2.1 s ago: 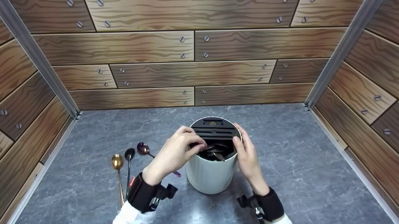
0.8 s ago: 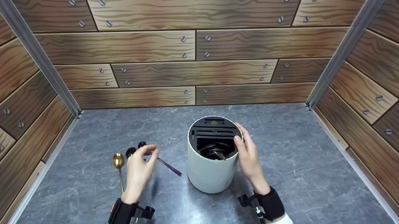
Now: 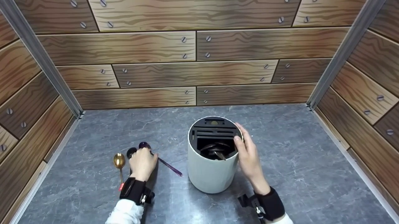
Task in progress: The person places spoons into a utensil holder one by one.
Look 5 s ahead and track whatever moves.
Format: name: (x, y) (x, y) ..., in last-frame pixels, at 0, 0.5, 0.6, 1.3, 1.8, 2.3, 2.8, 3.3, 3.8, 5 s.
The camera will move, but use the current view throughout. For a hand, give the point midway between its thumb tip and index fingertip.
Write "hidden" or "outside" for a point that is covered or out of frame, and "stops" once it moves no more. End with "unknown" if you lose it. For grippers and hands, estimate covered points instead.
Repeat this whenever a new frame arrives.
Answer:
purple metal spoon: (160, 160) (161, 159) (161, 159) (155, 161) (158, 154) (163, 156) (163, 155) (166, 145) (162, 137) hidden
left hand: (161, 157) (160, 154) (160, 153) (158, 156) (160, 157) (167, 161) (168, 158) (171, 150) (171, 139) (155, 142)

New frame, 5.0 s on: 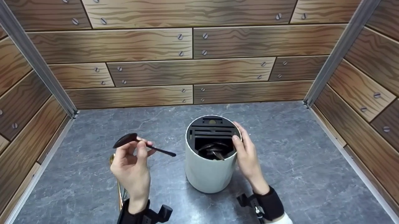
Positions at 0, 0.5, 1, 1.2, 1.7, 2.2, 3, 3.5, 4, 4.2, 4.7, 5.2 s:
purple metal spoon: (146, 145) (153, 135) (188, 125) (194, 126) (197, 130) (199, 132) (202, 137) (204, 142) (204, 146) (204, 147) hidden hidden
left hand: (151, 143) (160, 132) (192, 122) (199, 125) (205, 131) (205, 135) (207, 142) (208, 145) stops

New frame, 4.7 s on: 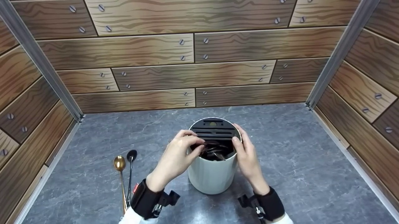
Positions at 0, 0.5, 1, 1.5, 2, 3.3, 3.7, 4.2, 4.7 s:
black long-handled spoon: (130, 176) (130, 176) (130, 176) (130, 176) (130, 176) (130, 163) (134, 164) (140, 156) (152, 150)
left hand: (210, 147) (210, 146) (192, 147) (170, 159) (150, 160) (137, 164) (142, 165) (149, 154) (158, 144)

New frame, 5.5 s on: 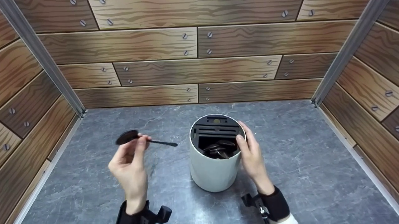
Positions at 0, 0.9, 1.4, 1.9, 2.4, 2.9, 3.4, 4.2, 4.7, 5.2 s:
black long-handled spoon: (148, 141) (162, 141) (189, 141) (200, 138) (205, 139) (205, 141) (205, 145) hidden hidden hidden
left hand: (153, 140) (174, 141) (195, 140) (208, 143) (211, 144) (210, 145) (210, 148) (212, 147) (204, 144) (178, 147)

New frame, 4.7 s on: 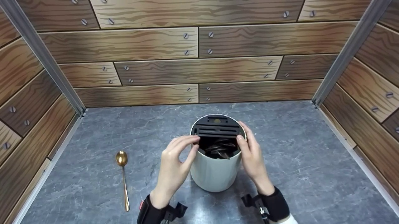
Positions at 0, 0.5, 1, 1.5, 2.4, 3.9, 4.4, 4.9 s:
gold long-handled spoon: (124, 179) (124, 179) (124, 179) (124, 179) (124, 179) (137, 148) (148, 137) (161, 125)
left hand: (204, 144) (178, 147) (150, 155) (134, 166) (130, 172) (145, 141) (153, 131) (166, 121)

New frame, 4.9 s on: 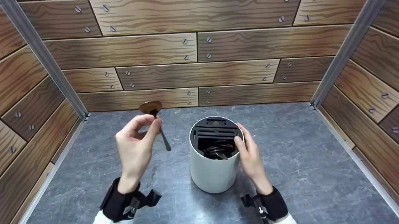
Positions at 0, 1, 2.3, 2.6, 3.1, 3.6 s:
gold long-handled spoon: (158, 124) (196, 120) (206, 127) (207, 132) (208, 137) (209, 141)
left hand: (165, 123) (203, 117) (213, 134) (213, 138) (214, 143) (214, 145)

